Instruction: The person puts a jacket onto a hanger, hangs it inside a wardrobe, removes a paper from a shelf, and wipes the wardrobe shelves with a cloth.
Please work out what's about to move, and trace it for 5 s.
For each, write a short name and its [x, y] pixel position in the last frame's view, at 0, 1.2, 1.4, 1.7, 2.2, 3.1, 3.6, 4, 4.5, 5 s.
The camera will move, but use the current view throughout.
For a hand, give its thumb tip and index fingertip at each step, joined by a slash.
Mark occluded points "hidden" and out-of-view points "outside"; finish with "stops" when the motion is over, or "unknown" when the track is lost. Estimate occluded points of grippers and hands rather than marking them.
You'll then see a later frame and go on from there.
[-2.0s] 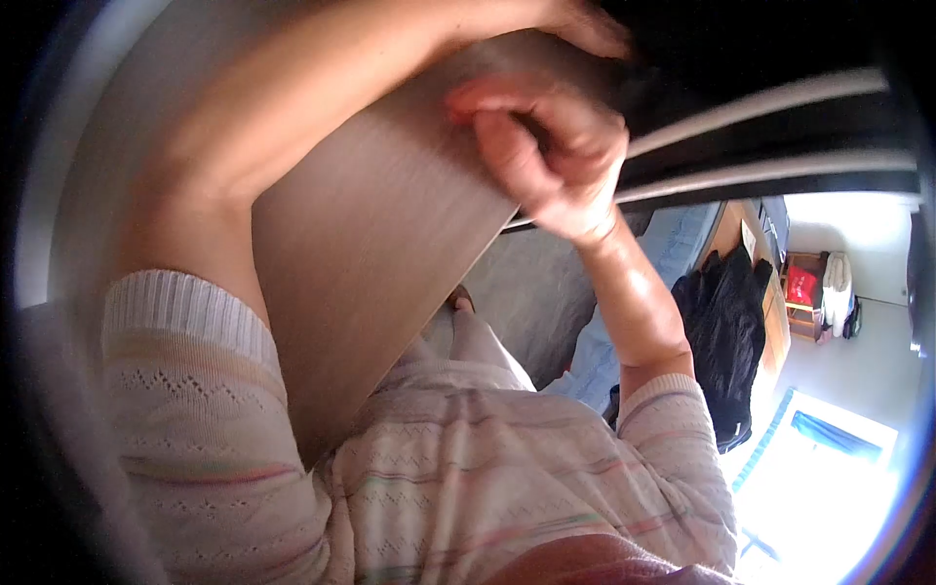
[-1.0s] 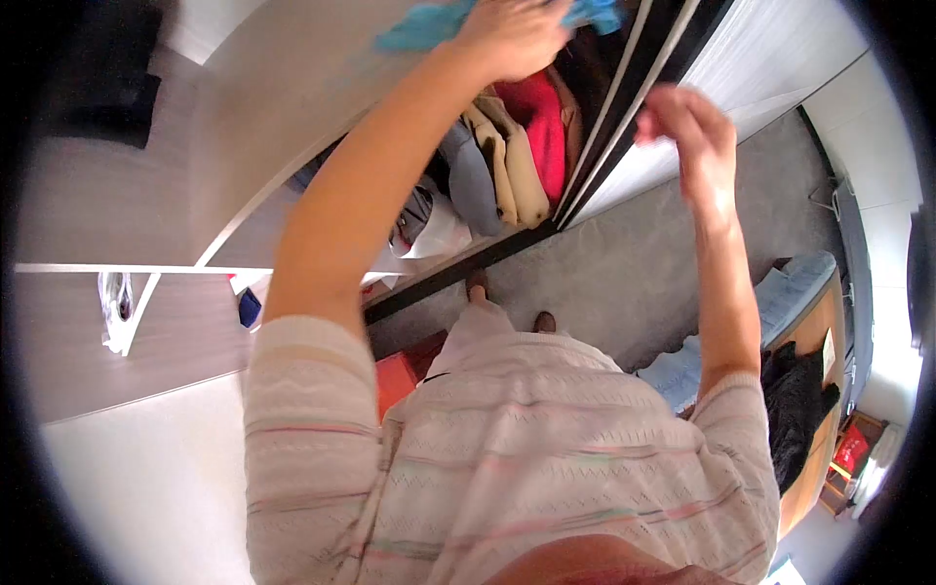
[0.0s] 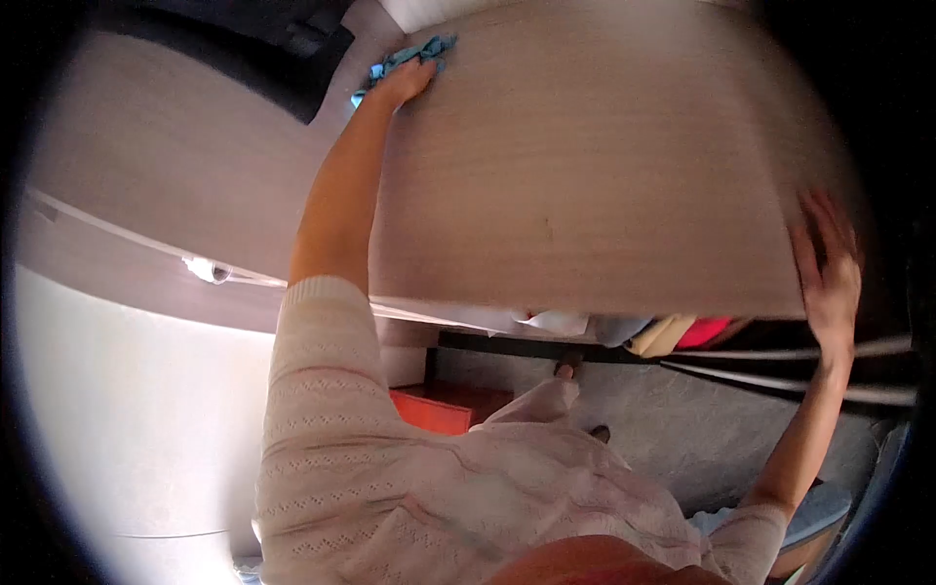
blue cleaning cloth: [405, 63] [551, 252] [384, 246] [286, 257] [197, 170] [334, 251] [371, 358] [419, 356] [542, 178] hidden
left hand: [433, 60]/[420, 63] [575, 302]/[572, 256] [407, 288]/[394, 256] [213, 222]/[226, 236] [206, 215]/[199, 197] [346, 286]/[344, 274] [283, 321]/[301, 283] [341, 278]/[422, 231] [317, 199]/[305, 136] [368, 211]/[365, 199]
right hand: [807, 231]/[814, 198] [806, 203]/[812, 174] [808, 208]/[814, 178] [814, 199]/[819, 174] [819, 204]/[823, 175] [813, 203]/[819, 174] [808, 204]/[812, 179] [721, 261]/[723, 144] [503, 91]/[500, 83] unknown

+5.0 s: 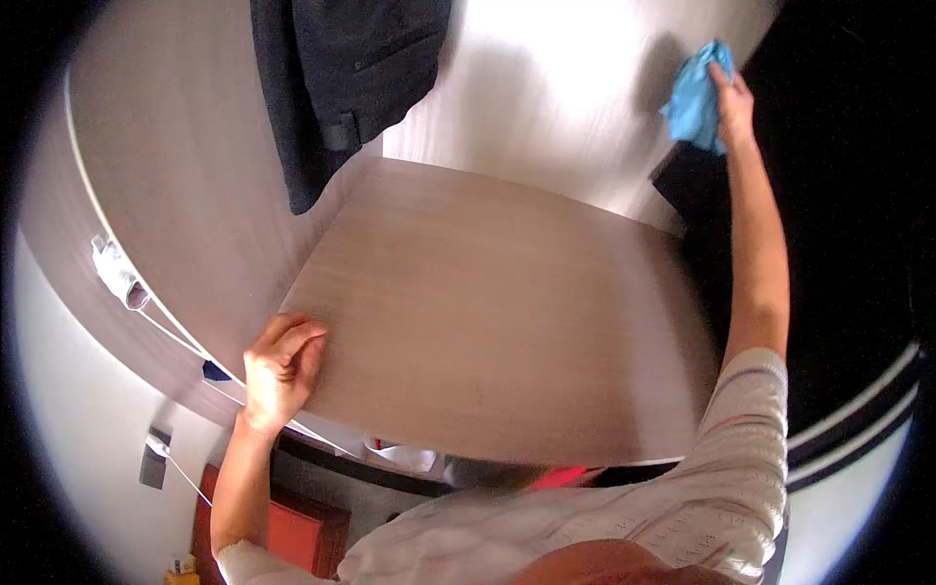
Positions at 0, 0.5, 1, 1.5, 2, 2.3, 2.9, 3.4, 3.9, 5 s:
blue cleaning cloth: [699, 99] [462, 127] [545, 116] [506, 112] [526, 190] [670, 244] [645, 226] [432, 175] [383, 252] [341, 380]
left hand: [311, 341]/[314, 330] [298, 331]/[302, 319] [311, 320]/[315, 305] [306, 325]/[306, 312] [293, 331]/[300, 317] [284, 336]/[292, 324] [320, 373]/[327, 358] [365, 340]/[369, 324] [301, 417]/[301, 409] [280, 523]/[277, 517]
right hand: [708, 65]/[709, 64] [461, 134]/[458, 125] [543, 115]/[542, 104] [520, 87]/[520, 84] [522, 183]/[525, 173] [677, 236]/[681, 233] [643, 214]/[646, 216] [435, 153]/[441, 155] [370, 238]/[386, 239] [302, 394]/[326, 364]

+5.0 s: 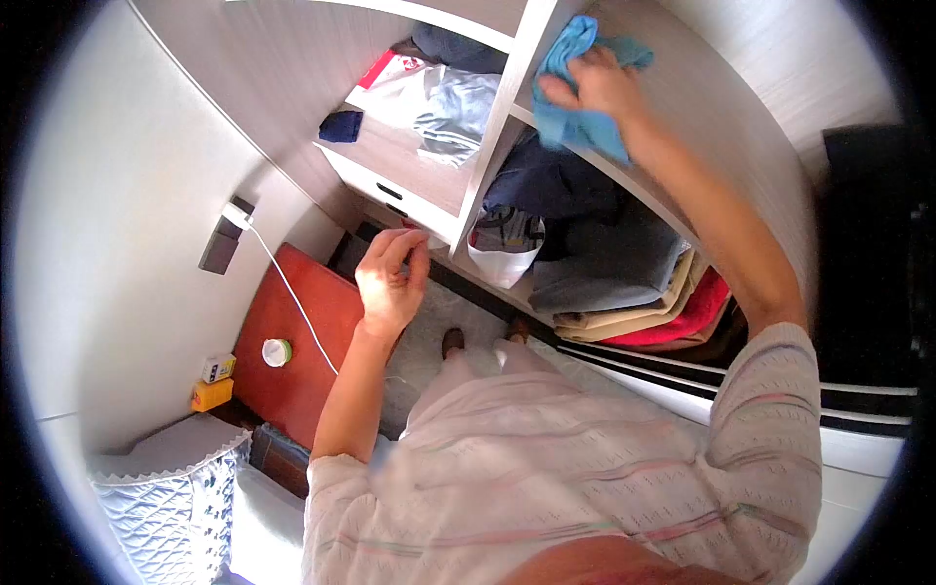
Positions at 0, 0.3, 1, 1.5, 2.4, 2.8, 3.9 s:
blue cleaning cloth: [582, 91] [570, 106] [561, 299] [580, 323] [566, 49] [571, 79] [595, 30]
left hand: [422, 245]/[425, 235] [425, 243]/[427, 235] [487, 277]/[473, 219] [511, 323]/[511, 292] [427, 249]/[434, 237] [459, 139]/[456, 112] [597, 101]/[615, 77]
right hand: [538, 90]/[562, 76] [539, 104]/[553, 93] [593, 266]/[567, 260] [651, 276]/[624, 281] [545, 32]/[560, 33] [540, 54]/[557, 52] [573, 20]/[585, 8]

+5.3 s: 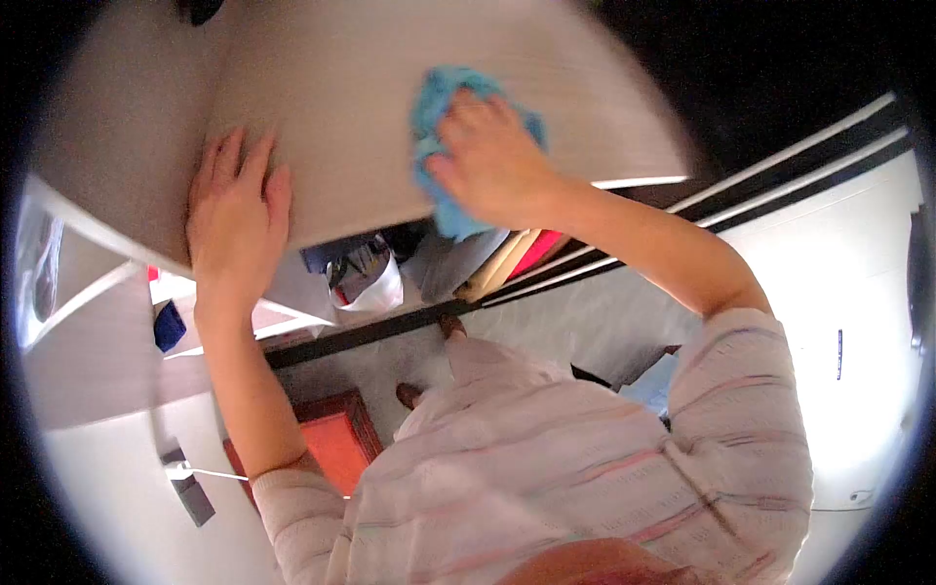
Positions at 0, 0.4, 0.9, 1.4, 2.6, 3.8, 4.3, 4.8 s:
blue cleaning cloth: [468, 139] [514, 6] [574, 9] [265, 26] [486, 187] [641, 180] [623, 325] [622, 267]
left hand: [272, 170]/[262, 131] [246, 189]/[243, 152] [206, 207]/[204, 175] [210, 251]/[193, 213] [221, 215]/[199, 172] [195, 211]/[178, 185] [573, 348]/[552, 293] [597, 209]/[557, 132]
right hand: [435, 166]/[442, 135] [491, 2]/outside [562, 3]/outside [238, 46]/[248, 26] [491, 224]/[488, 204] [637, 203]/[638, 176] [678, 317]/[650, 270] [702, 255]/[660, 230]

